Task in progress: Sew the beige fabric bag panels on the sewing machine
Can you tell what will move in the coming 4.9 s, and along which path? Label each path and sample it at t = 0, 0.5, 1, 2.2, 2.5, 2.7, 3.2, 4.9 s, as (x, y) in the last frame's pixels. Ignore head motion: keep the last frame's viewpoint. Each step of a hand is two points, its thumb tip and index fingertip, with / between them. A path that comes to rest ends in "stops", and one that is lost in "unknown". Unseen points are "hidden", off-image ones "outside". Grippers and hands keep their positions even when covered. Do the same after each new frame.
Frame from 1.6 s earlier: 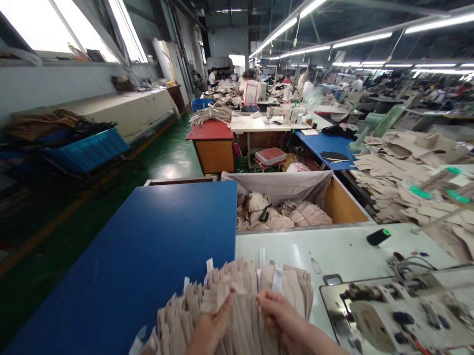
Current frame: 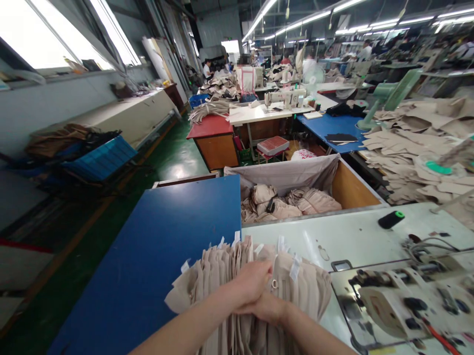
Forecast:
stack of beige fabric panels with white labels: (246, 301) (246, 301) (246, 301) (240, 307) stops
beige fabric tie strip: (273, 279) (252, 288) (237, 305) (235, 296) (228, 293) (226, 296) (229, 291) (211, 292)
right hand: (228, 305)/(233, 302) (237, 290)/(244, 307) unknown

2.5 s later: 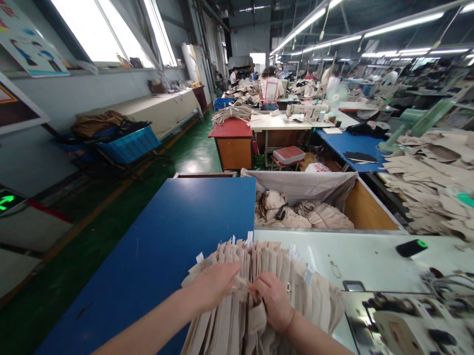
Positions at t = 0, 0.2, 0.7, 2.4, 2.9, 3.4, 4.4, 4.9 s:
beige fabric tie strip: (244, 285) (242, 287) (246, 283) (227, 281) (233, 285) (226, 286) (239, 286) (234, 285)
left hand: (227, 279)/(234, 284) (223, 286)/(226, 292) (244, 251)/(235, 264) (245, 283)/(238, 296) (236, 269)/(232, 288) (227, 262)/(226, 280) (250, 250)/(247, 270) (229, 287)/(232, 272)

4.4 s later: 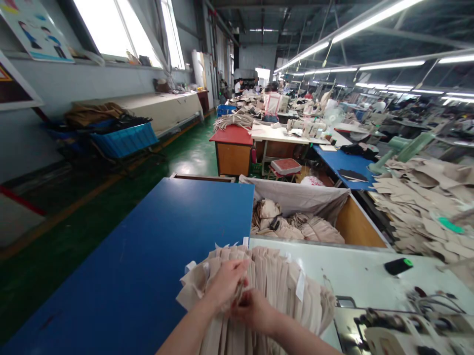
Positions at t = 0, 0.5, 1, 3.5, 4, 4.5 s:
beige fabric tie strip: (237, 294) (230, 293) (234, 315) hidden hidden hidden
left hand: (252, 257)/(246, 277) (227, 295)/(229, 280) (230, 314)/(236, 317) unknown
right hand: (222, 313)/(236, 316) (228, 284)/(234, 305) unknown

